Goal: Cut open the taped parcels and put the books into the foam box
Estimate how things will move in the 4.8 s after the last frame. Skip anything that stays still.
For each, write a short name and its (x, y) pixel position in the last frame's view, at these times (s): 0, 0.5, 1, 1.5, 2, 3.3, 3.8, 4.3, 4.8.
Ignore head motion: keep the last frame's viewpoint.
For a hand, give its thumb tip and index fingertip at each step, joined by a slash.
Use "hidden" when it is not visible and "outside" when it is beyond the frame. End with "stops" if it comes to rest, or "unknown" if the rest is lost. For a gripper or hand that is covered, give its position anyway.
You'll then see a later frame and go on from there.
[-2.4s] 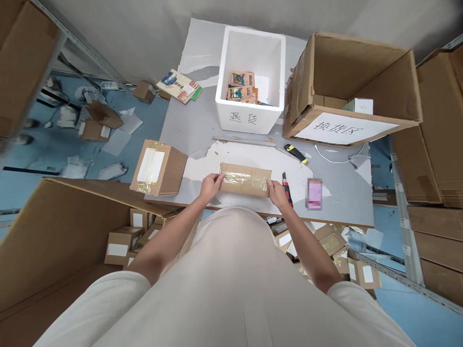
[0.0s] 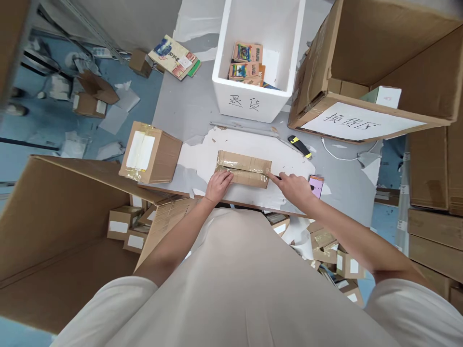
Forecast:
red and black utility knife: (277, 178) (285, 183) (276, 193) (293, 202) (261, 174) (273, 167) (275, 185) (280, 182) (273, 179)
left hand: (232, 182)/(235, 176) (235, 187)/(236, 173) (234, 186)/(235, 153) (239, 178)/(230, 149) (227, 182)/(227, 170) (217, 176)/(210, 167) (232, 182)/(230, 153) stops
right hand: (284, 183)/(267, 174) (291, 195)/(288, 178) (275, 195)/(278, 178) (286, 202)/(288, 185) (257, 172)/(261, 167) (272, 164)/(271, 162) (272, 189)/(275, 173) (278, 185)/(275, 169) (277, 185)/(270, 171)

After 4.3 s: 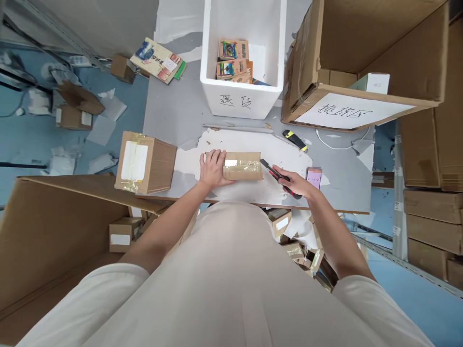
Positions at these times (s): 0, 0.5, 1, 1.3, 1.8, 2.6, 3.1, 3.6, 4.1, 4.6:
red and black utility knife: (279, 178) (273, 176) (276, 188) (273, 199) (272, 184) (272, 169) (268, 190) (277, 170) (236, 173) (237, 169)
left hand: (233, 180)/(225, 152) (234, 181)/(226, 153) (234, 181)/(227, 153) (233, 180)/(228, 154) (226, 188)/(205, 153) (218, 166)/(220, 166) (214, 191)/(214, 178) (217, 181)/(213, 172) (224, 188)/(231, 186) (225, 187)/(230, 184)
right hand: (278, 182)/(273, 166) (277, 182)/(269, 168) (277, 194)/(270, 178) (273, 204)/(270, 187) (261, 188)/(268, 180) (263, 171)/(268, 171) (258, 195)/(264, 190) (266, 174)/(271, 174) (248, 182)/(233, 171) (246, 176)/(225, 172)

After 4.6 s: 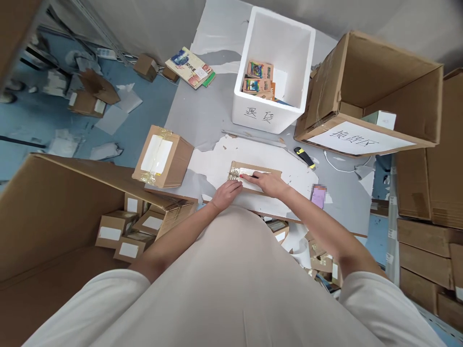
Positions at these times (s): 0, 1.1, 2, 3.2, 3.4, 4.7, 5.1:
red and black utility knife: (255, 176) (304, 199) (292, 199) (281, 189) (278, 203) (283, 198) (286, 197)
left hand: (240, 191)/(245, 189) (245, 195)/(247, 184) (251, 194)/(251, 165) (251, 191)/(245, 176) (251, 173)/(244, 163) (244, 175)/(248, 159) (248, 188)/(250, 159)
right hand: (262, 184)/(243, 177) (306, 207)/(302, 192) (293, 203)/(290, 189) (279, 191)/(275, 186) (276, 205)/(274, 203) (281, 199)/(287, 187) (283, 199)/(287, 186)

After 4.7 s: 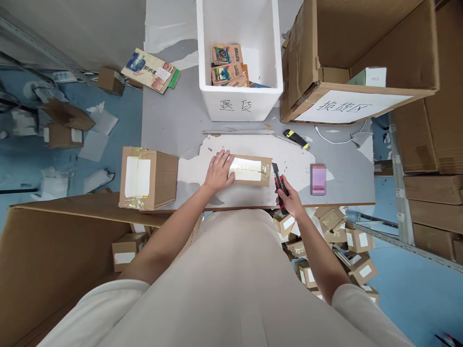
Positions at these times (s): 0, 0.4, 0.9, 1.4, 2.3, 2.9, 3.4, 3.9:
small flat cardboard parcel: (247, 171) (246, 169) (247, 171) (248, 178) (248, 185) (246, 187) (246, 179) (246, 187)
red and black utility knife: (280, 188) (283, 186) (285, 189) (283, 198) (290, 179) (284, 172) stops
left hand: (234, 174)/(234, 156) (242, 187)/(236, 156) (243, 186)/(235, 155) (245, 185)/(236, 156) (238, 184)/(235, 167) (229, 196)/(237, 187) (233, 205)/(235, 186) (245, 175)/(247, 172)
right hand: (278, 190)/(283, 175) (281, 190)/(282, 174) (282, 193)/(278, 177) (280, 200)/(278, 183) (285, 188)/(291, 175) (269, 167)/(269, 155) (265, 149)/(273, 140) (258, 183)/(250, 179)

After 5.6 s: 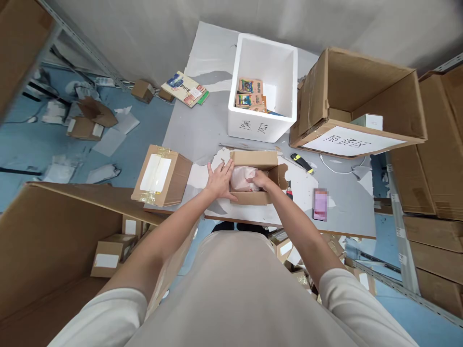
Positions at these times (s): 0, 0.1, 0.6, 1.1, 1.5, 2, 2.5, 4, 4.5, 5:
white wrapping sheet: (244, 178) (244, 177) (270, 192) (236, 178) (197, 178) (210, 184) stops
peach-colored book: hidden hidden (268, 187) (250, 197) (278, 192) (256, 192) (266, 194) (268, 185) (270, 180) (273, 185)
left hand: (237, 200)/(235, 164) (237, 198)/(235, 162) (260, 203)/(259, 173) (227, 194)/(232, 184) (197, 188)/(177, 179) (249, 221)/(252, 205) (248, 225)/(251, 215) (277, 206)/(278, 201) (278, 205)/(276, 204) (274, 208)/(273, 207)
right hand: (247, 181)/(249, 179) (251, 180)/(251, 178) (286, 202)/(275, 194) (259, 220)/(259, 209) (286, 217)/(286, 214) (250, 230)/(254, 207) (295, 188)/(284, 181) (307, 174)/(299, 173) (304, 162)/(299, 159) (317, 165)/(304, 160)

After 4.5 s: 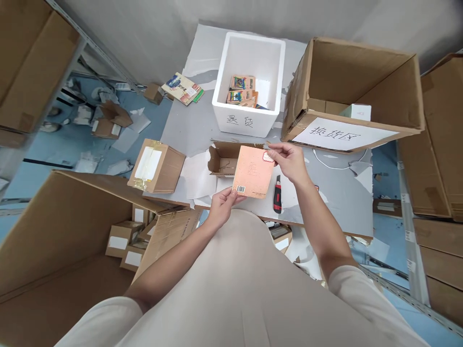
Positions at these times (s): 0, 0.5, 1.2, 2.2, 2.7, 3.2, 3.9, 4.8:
small flat cardboard parcel: (229, 159) (229, 159) (229, 159) (229, 159) (253, 181) (296, 221) outside hidden
white wrapping sheet: (198, 176) (198, 176) (198, 176) (197, 166) (208, 166) (231, 165) (344, 291) hidden
peach-colored book: (253, 173) (255, 177) (249, 175) (244, 96) stops
left hand: (240, 192)/(244, 192) (236, 193)/(240, 194) (219, 194)/(225, 190) (193, 178)/(197, 174) unknown
right hand: (267, 151)/(267, 149) (274, 152)/(268, 149) (251, 161)/(250, 157) (284, 138)/(289, 131) unknown

